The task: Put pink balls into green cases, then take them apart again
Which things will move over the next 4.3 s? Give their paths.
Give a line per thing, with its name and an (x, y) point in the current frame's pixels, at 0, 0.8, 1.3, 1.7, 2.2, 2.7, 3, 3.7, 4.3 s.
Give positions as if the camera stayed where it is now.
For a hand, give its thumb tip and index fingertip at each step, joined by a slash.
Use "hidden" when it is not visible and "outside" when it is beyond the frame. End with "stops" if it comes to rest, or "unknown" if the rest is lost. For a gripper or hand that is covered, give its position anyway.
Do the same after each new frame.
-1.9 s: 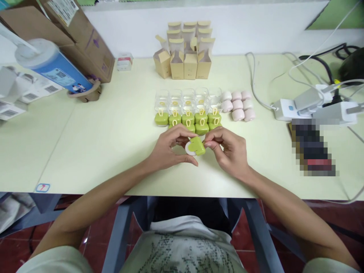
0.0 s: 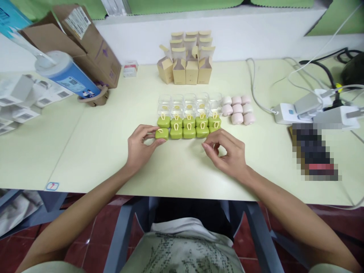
green case with yellow loop: (176, 133) (176, 133) (176, 133) (178, 133) (179, 167) (162, 172) (157, 150) (168, 125) (163, 117)
green case with yellow loop: (176, 123) (176, 123) (176, 123) (177, 123) (180, 152) (179, 153) (189, 158) (242, 131) (242, 149)
left hand: (165, 137)/(160, 129) (166, 135)/(160, 132) (174, 141)/(166, 124) (180, 136)/(182, 123) (177, 171)/(183, 156) (160, 178)/(166, 167) (159, 154)/(164, 138) (173, 131)/(177, 126) (173, 126)/(170, 118)
right hand: (205, 143)/(206, 148) (204, 142)/(205, 147) (204, 142)/(206, 146) (205, 143)/(205, 148) (205, 144)/(205, 148) (185, 166)/(174, 158) (191, 160)/(179, 161) (237, 131)/(235, 126) (238, 97)/(236, 92)

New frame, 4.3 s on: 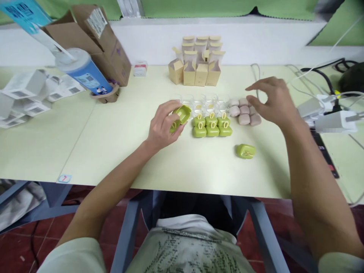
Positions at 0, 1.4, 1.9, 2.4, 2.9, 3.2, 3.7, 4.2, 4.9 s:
green case with yellow loop: (182, 115) (199, 128) (193, 123) (199, 133) (202, 134) (199, 132) (201, 134) (209, 133) (210, 136)
pink ball: (234, 111) (228, 114) (248, 104) (210, 132) (207, 134) (205, 136) (204, 134) (203, 134) (205, 136)
left hand: (187, 125)/(184, 118) (197, 138)/(195, 119) (193, 135)/(194, 116) (201, 146)/(201, 125) (204, 150)/(200, 134) (204, 152)/(197, 137) (205, 148)/(205, 127) (206, 144)/(208, 128) (209, 145)/(214, 129)
right hand: (249, 101)/(246, 96) (229, 124)/(232, 107) (241, 113)/(249, 101) (210, 143)/(210, 128) (212, 142)/(204, 135) (211, 142)/(202, 134) (208, 142)/(202, 131) (211, 139)/(204, 129) (214, 138)/(206, 133)

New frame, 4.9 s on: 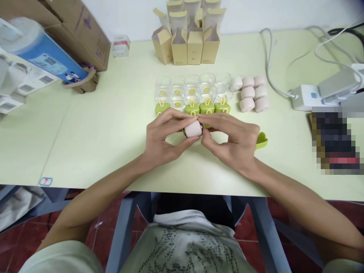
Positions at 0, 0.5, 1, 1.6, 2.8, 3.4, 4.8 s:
green case with yellow loop: (199, 128) (193, 125) (198, 131) (196, 131) (200, 125) (184, 108) (177, 110)
left hand: (199, 140)/(203, 119) (197, 150)/(195, 111) (192, 141)/(190, 107) (187, 134)/(187, 109) (190, 136)/(192, 120) (150, 102)/(152, 102) (156, 110)/(159, 108)
right hand: (204, 131)/(193, 125) (195, 137)/(189, 117) (192, 144)/(187, 114) (197, 136)/(183, 117) (210, 124)/(200, 111) (184, 116)/(176, 105) (177, 113)/(174, 103)

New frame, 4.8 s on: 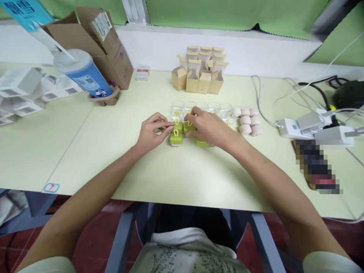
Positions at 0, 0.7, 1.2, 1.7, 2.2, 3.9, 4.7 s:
green case with yellow loop: (255, 160) (255, 160) (255, 160) (255, 160) (253, 152) (204, 148) (211, 150)
pink ball: (245, 129) (245, 129) (245, 129) (245, 129) (245, 129) (253, 130) (242, 135)
left hand: (173, 126)/(175, 124) (169, 120)/(169, 112) (171, 123)/(171, 112) (168, 116)/(166, 113) (186, 154)/(187, 140) (209, 158)/(208, 148) (208, 162)/(210, 144)
right hand: (189, 129)/(187, 121) (276, 106)/(272, 103) (274, 108)/(258, 112) (254, 116)/(257, 122) (240, 157)/(239, 147) (250, 137)/(256, 124) (250, 137)/(240, 125)

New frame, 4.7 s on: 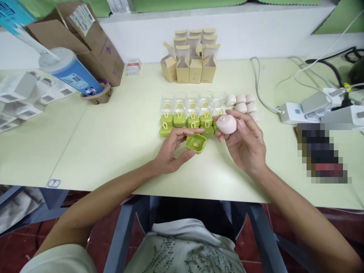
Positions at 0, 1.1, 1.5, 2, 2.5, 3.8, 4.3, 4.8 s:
pink ball: (226, 124) (204, 143) (204, 141) (203, 139) (204, 139) (204, 140) stops
right hand: (236, 125)/(225, 114) (204, 148)/(199, 138) (204, 147)/(198, 135) (203, 147)/(198, 136) (204, 150)/(202, 137) (208, 147)/(201, 138) (207, 148)/(196, 139) (204, 150)/(196, 138)

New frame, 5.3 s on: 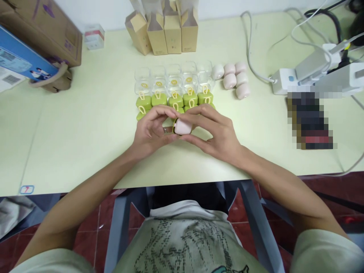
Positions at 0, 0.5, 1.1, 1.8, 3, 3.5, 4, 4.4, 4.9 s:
green case with yellow loop: (177, 127) (177, 127) (179, 131) (180, 130) (177, 133) (179, 134) (177, 131) (172, 129) (189, 131)
pink ball: (183, 127) (183, 126) (183, 131) (183, 130) (176, 133) (178, 134) (168, 133) (164, 132) (190, 141)
left hand: (180, 143)/(175, 121) (178, 133)/(174, 122) (180, 133)/(178, 127) (176, 132)/(178, 129) (180, 143)/(179, 117) (172, 134)/(175, 120) (184, 148)/(180, 110) (187, 146)/(181, 118) (184, 145)/(182, 128)
right hand: (180, 141)/(172, 120) (183, 137)/(173, 122) (180, 137)/(173, 125) (180, 139)/(170, 120) (179, 147)/(173, 121) (180, 148)/(172, 122) (179, 148)/(176, 118) (181, 132)/(184, 130) (190, 123)/(193, 121)

